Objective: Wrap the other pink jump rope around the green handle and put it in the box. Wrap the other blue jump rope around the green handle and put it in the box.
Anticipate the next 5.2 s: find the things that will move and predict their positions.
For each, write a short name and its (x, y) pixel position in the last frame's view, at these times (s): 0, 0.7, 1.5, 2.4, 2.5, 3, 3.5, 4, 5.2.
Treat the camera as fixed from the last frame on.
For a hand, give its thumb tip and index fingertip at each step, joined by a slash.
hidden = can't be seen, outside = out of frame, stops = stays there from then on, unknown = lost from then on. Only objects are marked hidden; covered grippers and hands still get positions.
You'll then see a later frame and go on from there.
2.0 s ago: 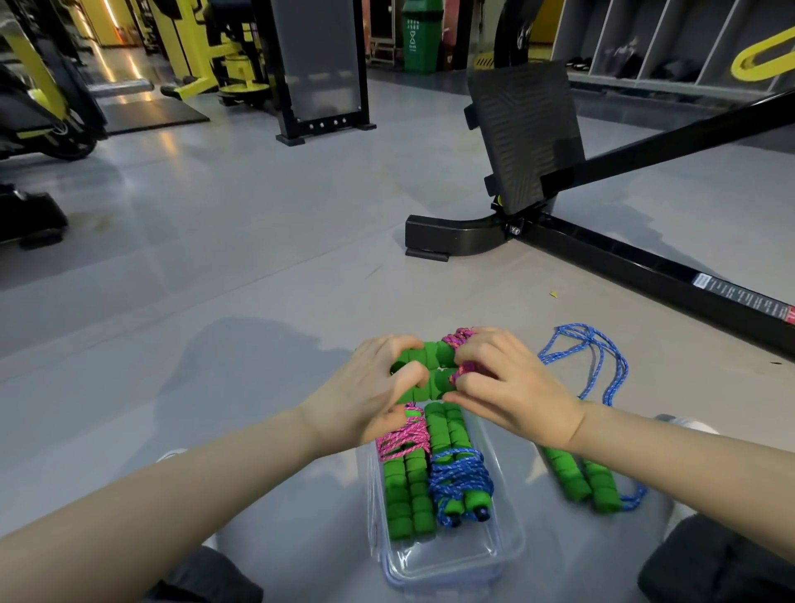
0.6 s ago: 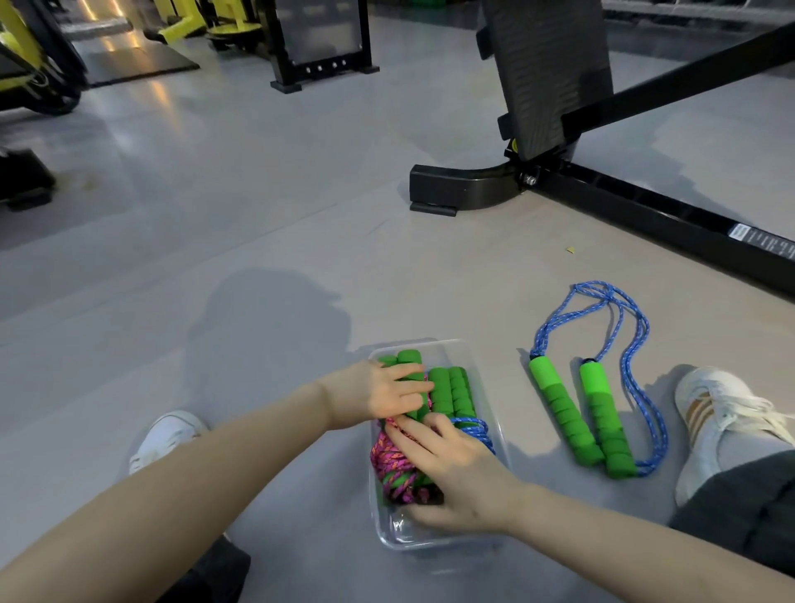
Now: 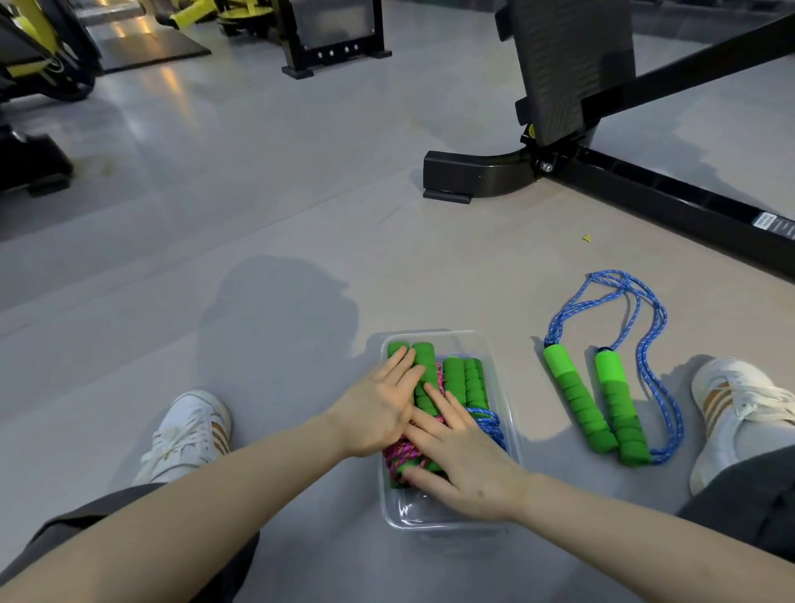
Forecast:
pink jump rope with green handles: (412, 416) (417, 411) (418, 407) (401, 405) stops
blue jump rope with green handles: (602, 398) (602, 398) (602, 398) (584, 388) (588, 387) (586, 398) (574, 397) (569, 404) (583, 410)
left hand: (407, 404)/(408, 383) (433, 468)/(419, 356) (458, 469)/(436, 350) (627, 446)/(600, 387) (603, 442)/(603, 383) (557, 409)/(566, 393) (568, 427)/(557, 396) (535, 458)/(543, 418) (551, 432)/(584, 416)
right hand: (398, 466)/(387, 408) (428, 440)/(416, 375) (436, 444)/(417, 372) (620, 390)/(583, 375) (626, 392)/(589, 376) (644, 423)/(620, 408) (608, 416)/(588, 396) (587, 425)/(560, 369) (611, 431)/(571, 374)

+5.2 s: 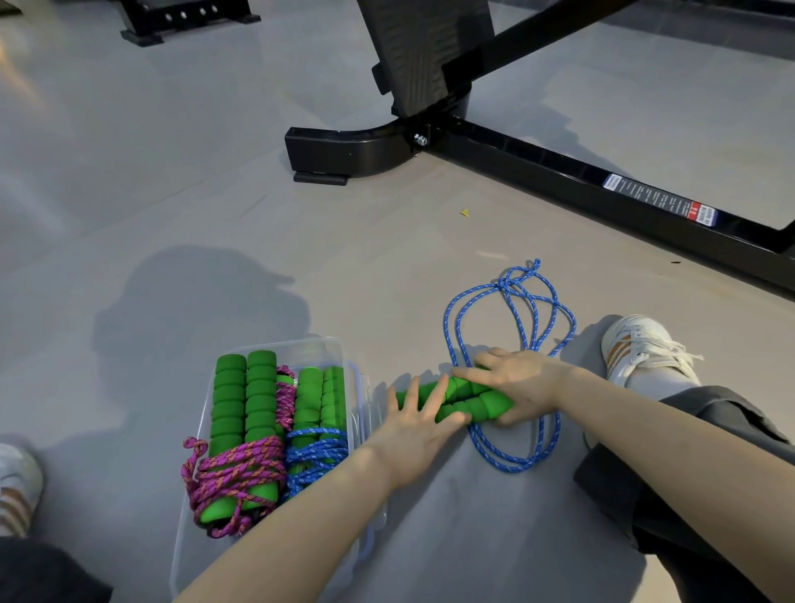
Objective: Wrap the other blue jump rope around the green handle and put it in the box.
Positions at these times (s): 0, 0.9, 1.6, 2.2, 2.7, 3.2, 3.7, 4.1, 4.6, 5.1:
blue jump rope with green handles: (457, 399) (396, 279) (190, 264) (122, 200) outside outside outside outside outside outside
left hand: (429, 429)/(461, 404) (348, 305)/(395, 293) (164, 282)/(248, 272) (107, 234)/(200, 220) (18, 163)/(72, 78) outside outside outside outside outside
right hand: (486, 416)/(445, 362) (443, 311)/(406, 244) (328, 295)/(265, 206) (328, 125)/(288, 200) (298, 164)/(297, 222) (308, 36)/(320, 28) (282, 241)/(302, 151) (273, 249)/(267, 256) (367, 108)/(383, 146) (368, 307)/(367, 221)

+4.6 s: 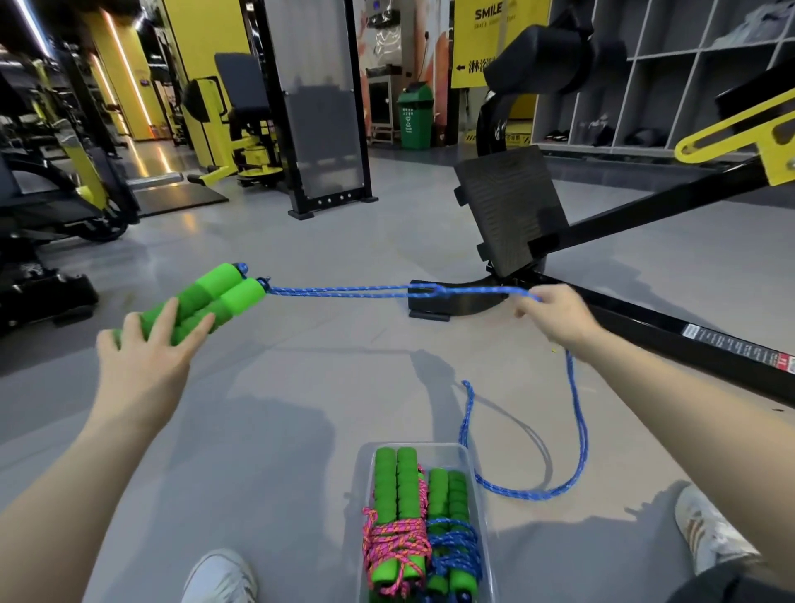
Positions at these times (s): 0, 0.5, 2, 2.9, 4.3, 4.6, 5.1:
blue jump rope with green handles: (194, 311) (269, 276) (492, 347) (354, 306) (447, 286) (377, 289) (412, 357)
left hand: (166, 358)/(198, 316) (247, 323)/(273, 284) (439, 351)/(480, 352) (311, 339)/(351, 311) (399, 301)/(440, 288) (345, 308)/(376, 295) (384, 369)/(413, 362)
right hand: (512, 297)/(522, 318) (507, 418)/(499, 357) (484, 254)/(492, 285) (423, 350)/(439, 356) (469, 307)/(472, 315) (431, 346)/(416, 344) (450, 291)/(489, 310)

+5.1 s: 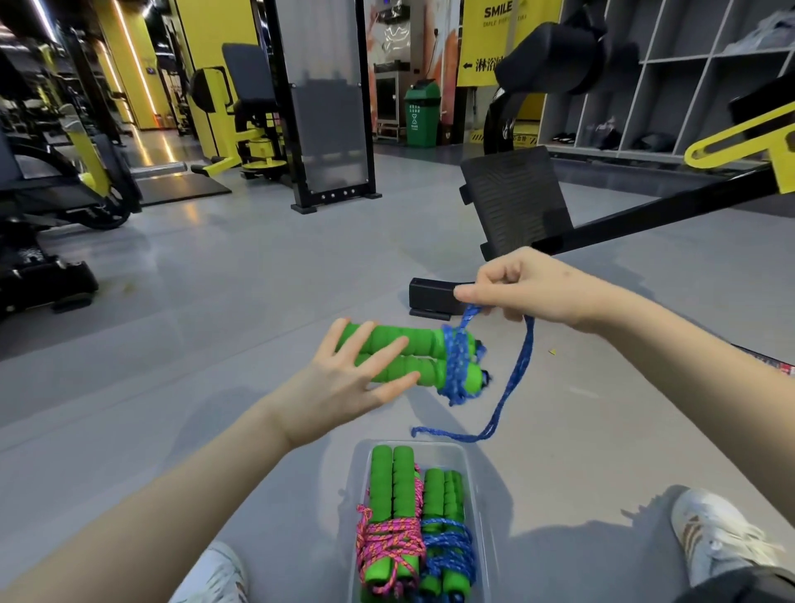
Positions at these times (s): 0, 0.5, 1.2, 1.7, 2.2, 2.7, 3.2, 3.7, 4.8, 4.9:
blue jump rope with green handles: (410, 356) (463, 296) (355, 334) (455, 392) (478, 312) (390, 277) (400, 320) (496, 354) (425, 290) (413, 279)
left hand: (381, 367)/(410, 361) (406, 308)/(450, 296) (305, 366)/(352, 341) (409, 394)/(446, 397) (412, 317)/(463, 313) (344, 303)/(385, 280) (361, 333)/(393, 324) (446, 369)/(485, 359) (370, 305)/(415, 286) (356, 298)/(401, 275)
right hand: (451, 289)/(489, 311) (496, 310)/(511, 318) (429, 338)/(467, 342) (477, 277)/(536, 288) (498, 306)/(502, 316) (447, 314)/(429, 330) (434, 311)/(462, 312) (480, 266)/(503, 299) (492, 308)/(492, 323) (477, 326)/(489, 347)

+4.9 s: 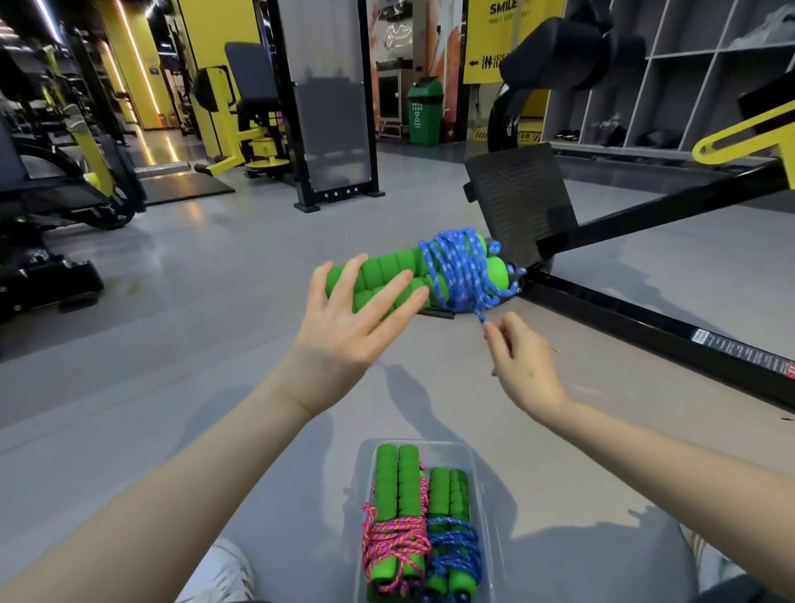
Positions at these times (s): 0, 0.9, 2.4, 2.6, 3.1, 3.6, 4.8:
blue jump rope with green handles: (419, 277) (376, 251) (412, 275) (409, 274) (412, 266) (409, 272) (418, 369)
left hand: (362, 296)/(407, 273) (338, 306)/(362, 258) (384, 301)/(416, 277) (382, 303)/(415, 277) (386, 299)/(412, 275) (382, 297)/(408, 278) (377, 386)/(409, 368)
right hand: (483, 325)/(495, 346) (466, 270)/(466, 274) (458, 276)/(461, 278) (454, 270)/(466, 264) (442, 275)/(445, 269) (458, 268)/(436, 255) (464, 407)/(434, 367)

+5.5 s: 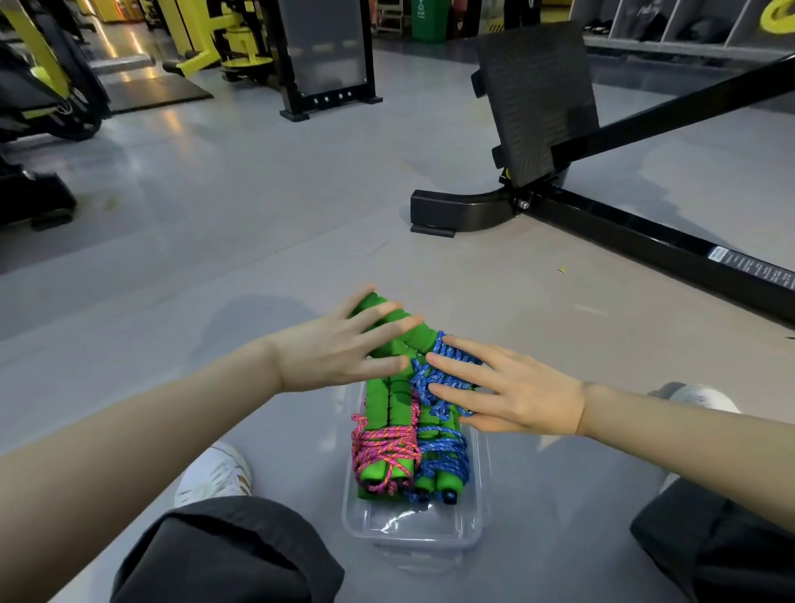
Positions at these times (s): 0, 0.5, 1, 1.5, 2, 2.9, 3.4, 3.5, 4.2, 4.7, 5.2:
blue jump rope with green handles: (417, 347) (431, 422) (409, 359) (419, 412) (437, 423) (435, 430) (442, 421) stops
left hand: (370, 342)/(397, 343) (422, 387)/(427, 391) (376, 365)/(390, 355) (419, 451)/(425, 436) (471, 475)/(463, 464) (451, 475)/(416, 408) (440, 461)/(411, 430) (442, 461)/(411, 428) (442, 462)/(416, 421) (443, 462)/(420, 424) (452, 461)/(404, 369)
right hand: (455, 407)/(431, 372) (428, 477)/(428, 435) (463, 400)/(437, 371) (439, 386)/(423, 354) (443, 413)/(426, 369) (421, 405)/(421, 364) (425, 401)/(429, 360) (427, 400)/(427, 361) (429, 400)/(445, 362) (416, 394)/(407, 361) (413, 390)/(410, 366)

